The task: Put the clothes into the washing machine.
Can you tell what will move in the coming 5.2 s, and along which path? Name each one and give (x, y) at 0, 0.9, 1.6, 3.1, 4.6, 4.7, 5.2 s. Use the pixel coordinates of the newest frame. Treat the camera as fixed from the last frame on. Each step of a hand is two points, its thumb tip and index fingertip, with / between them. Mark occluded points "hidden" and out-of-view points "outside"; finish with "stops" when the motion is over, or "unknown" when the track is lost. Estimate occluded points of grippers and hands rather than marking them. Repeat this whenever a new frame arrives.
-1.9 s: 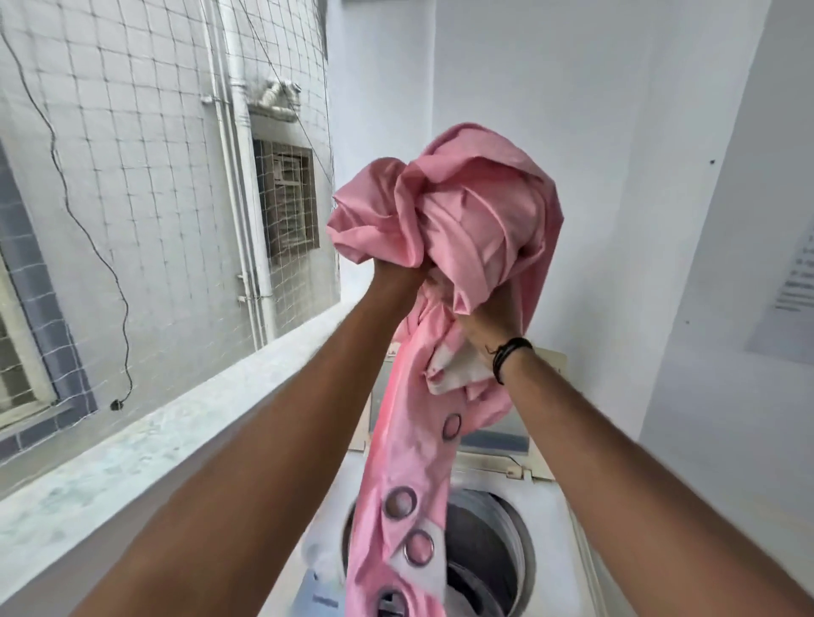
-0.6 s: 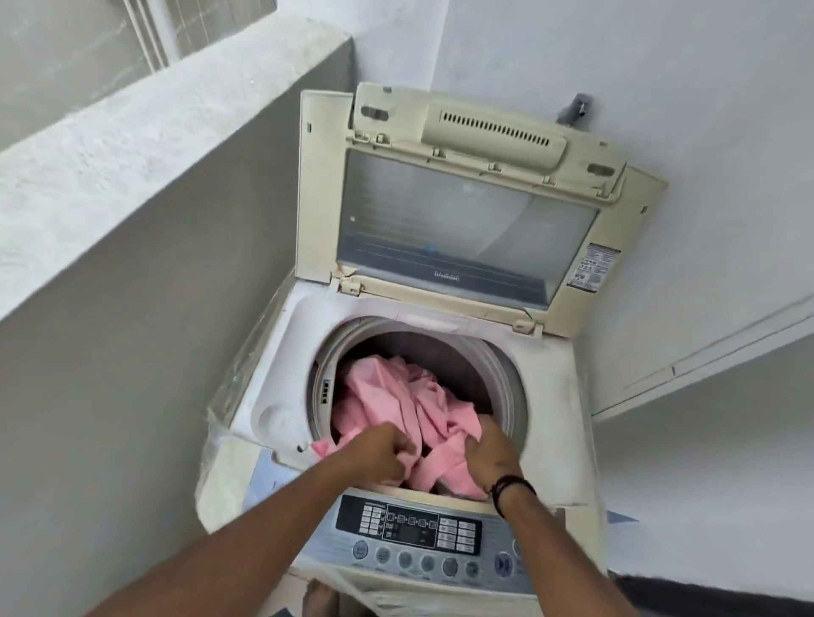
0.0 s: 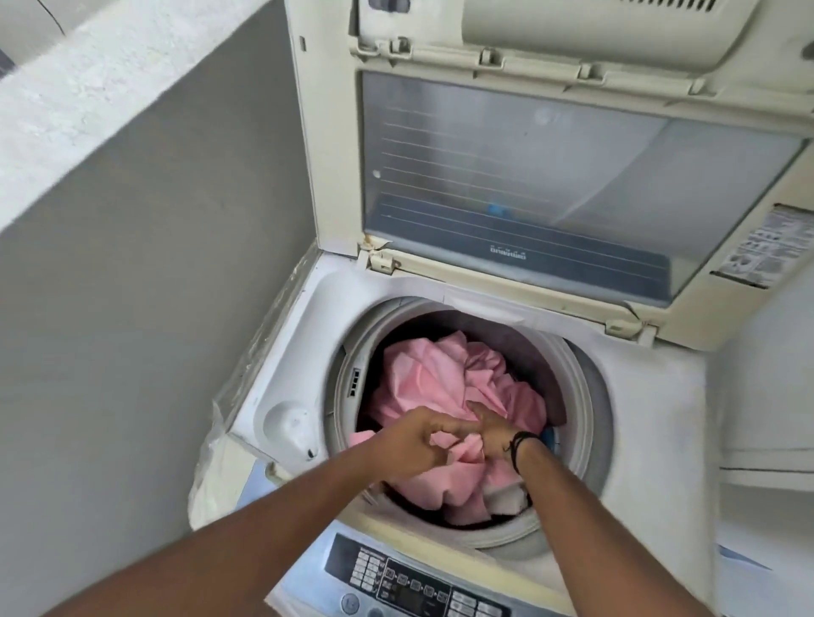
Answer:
pink curtain with eyelets: (452, 401) (462, 417) (443, 413) stops
left hand: (446, 461)/(472, 428) (424, 477)/(432, 445) (426, 466)/(429, 444) outside outside outside outside
right hand: (463, 443)/(467, 412) (465, 512)/(469, 463) (461, 463)/(462, 457) outside outside outside outside

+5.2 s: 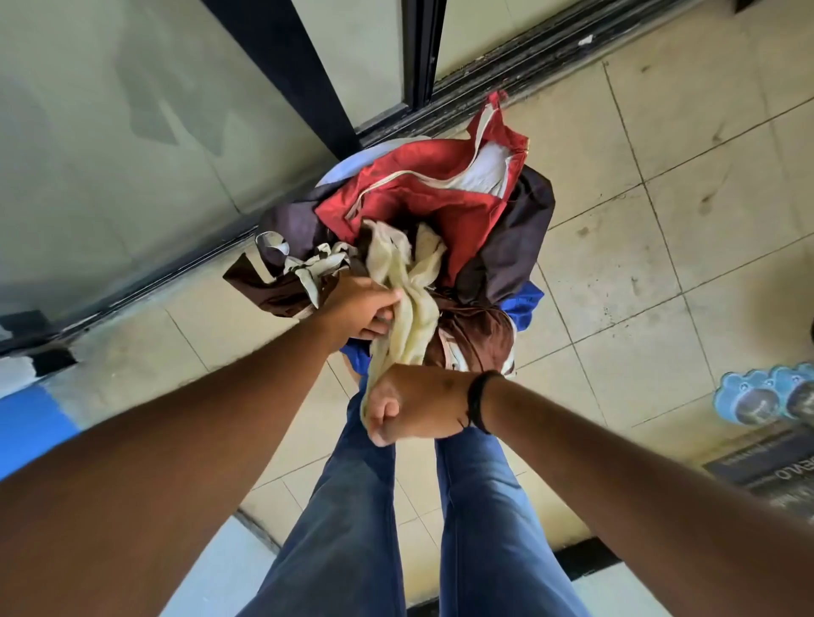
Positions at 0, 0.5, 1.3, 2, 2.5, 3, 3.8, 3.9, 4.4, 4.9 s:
cream cloth: (404, 305) (382, 357) (321, 390) hidden hidden outside hidden hidden hidden outside
left hand: (400, 290)/(392, 308) (365, 302)/(357, 311) (323, 460)/(305, 433) unknown
right hand: (377, 438)/(377, 443) (389, 472)/(384, 470) (369, 348)/(394, 370) unknown

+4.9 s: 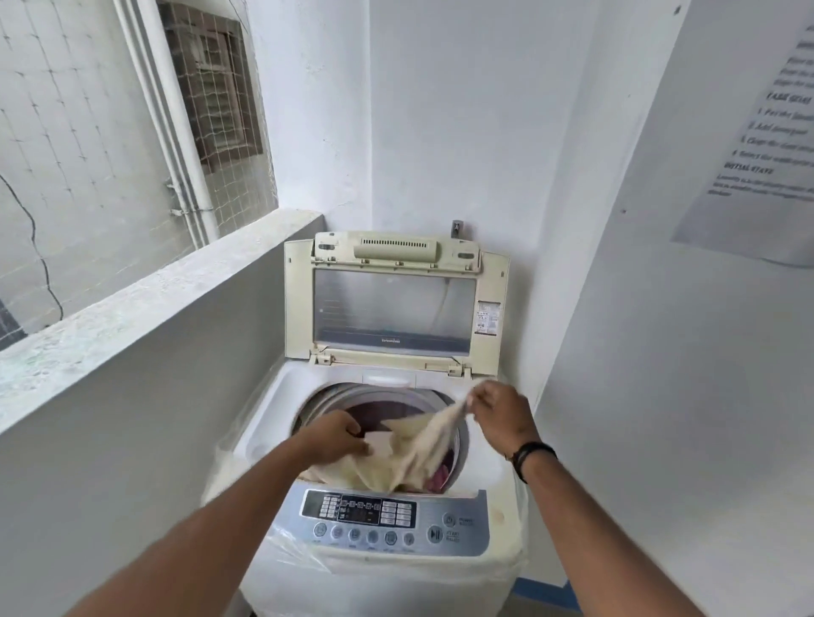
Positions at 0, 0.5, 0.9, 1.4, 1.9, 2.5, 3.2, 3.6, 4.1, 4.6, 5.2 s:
cream cloth: (397, 455) (376, 445) (371, 463) (386, 482) (390, 473) (390, 473) hidden hidden hidden hidden hidden
left hand: (364, 454)/(350, 454) (322, 390)/(314, 404) (346, 392)/(353, 389) (372, 448)/(362, 429) (380, 437)/(379, 433) outside outside unknown
right hand: (473, 403)/(470, 411) (447, 400)/(437, 402) (399, 477)/(394, 478) (393, 437)/(391, 434) (409, 458)/(408, 449) outside unknown

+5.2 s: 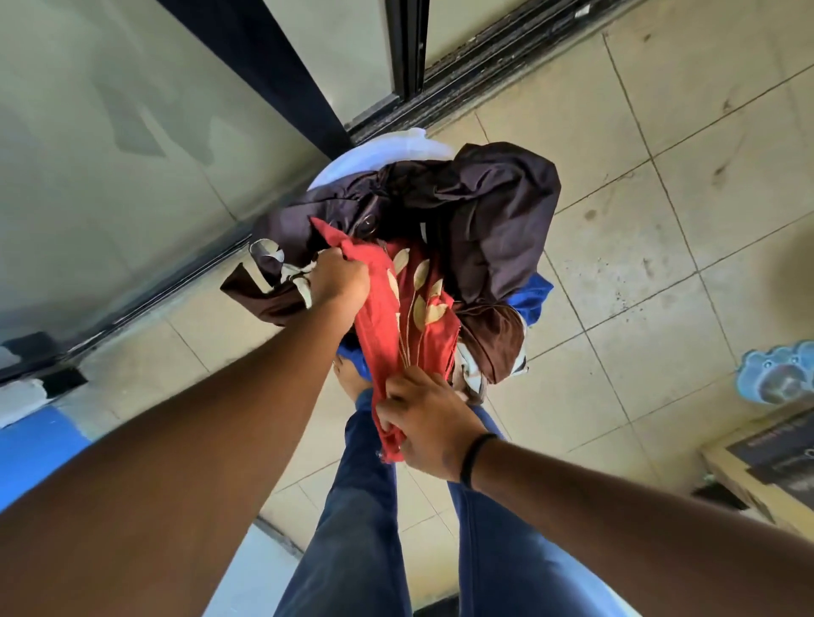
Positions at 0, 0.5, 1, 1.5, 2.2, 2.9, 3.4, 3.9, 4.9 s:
red leaf-pattern cushion cover: (401, 324) (428, 319) (378, 343) (367, 307) (309, 331) (169, 610) hidden outside outside
left hand: (356, 261)/(352, 264) (489, 426)/(459, 382) (284, 435)/(287, 433) (266, 294)/(272, 294) (141, 385)/(170, 388) outside unknown
right hand: (397, 438)/(389, 425) (418, 274)/(419, 219) (415, 298)/(423, 286) (414, 308)/(423, 300) (281, 385)/(296, 331) unknown

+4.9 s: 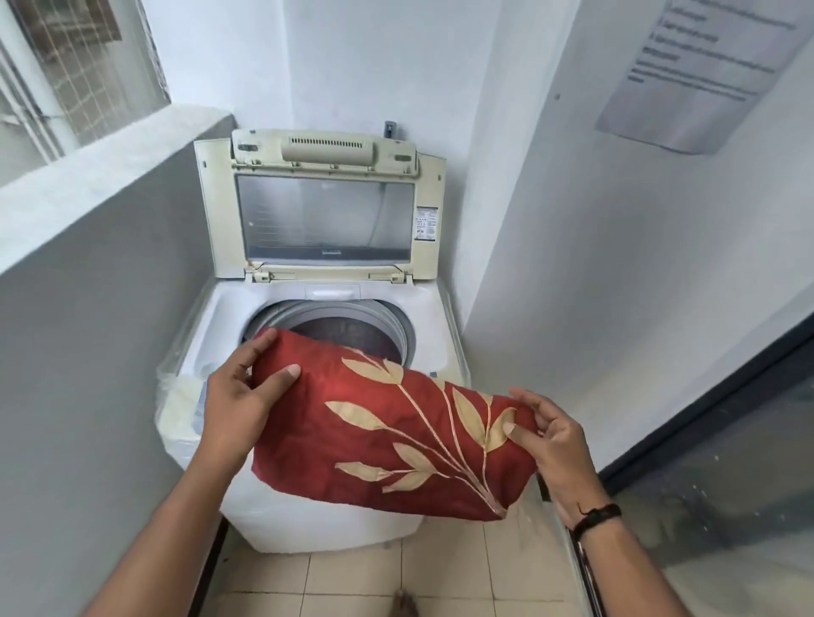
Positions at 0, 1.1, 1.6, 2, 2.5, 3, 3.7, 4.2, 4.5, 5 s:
red leaf-pattern cushion cover: (388, 430) (335, 201) (313, 355) (318, 385) (324, 370) (332, 380) (336, 394) (338, 397) (339, 392) (331, 382)
left hand: (295, 363)/(277, 326) (247, 162)/(199, 102) (262, 327)/(252, 307) (278, 377)/(295, 363) (286, 367)/(293, 352) (316, 427)/(334, 383) (327, 418)/(327, 365) (328, 420)/(340, 378) (326, 412)/(334, 389) (355, 370)/(347, 372)
right hand: (502, 420)/(507, 386) (410, 204)/(447, 159) (377, 349)/(404, 321) (375, 376)/(375, 351) (366, 385)/(378, 348) (340, 381)/(331, 370) (341, 410)/(333, 372) (325, 422)/(331, 417) (336, 399)/(340, 397) (384, 367)/(388, 378)

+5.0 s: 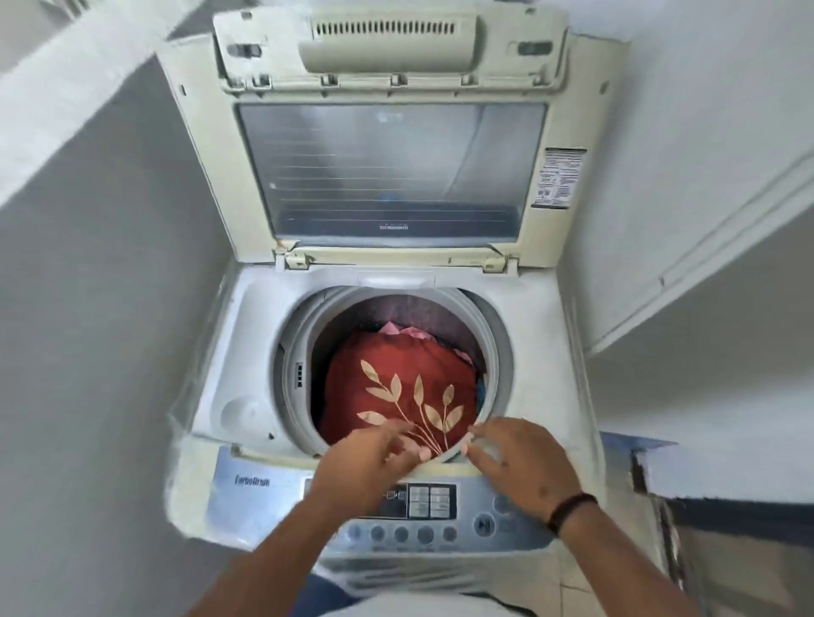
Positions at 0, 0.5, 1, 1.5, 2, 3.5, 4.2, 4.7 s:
left hand: (423, 453)/(412, 432) (423, 464)/(381, 483) outside/(540, 591) outside outside outside outside outside
right hand: (467, 444)/(471, 448) (474, 454)/(478, 464) outside outside outside outside outside outside

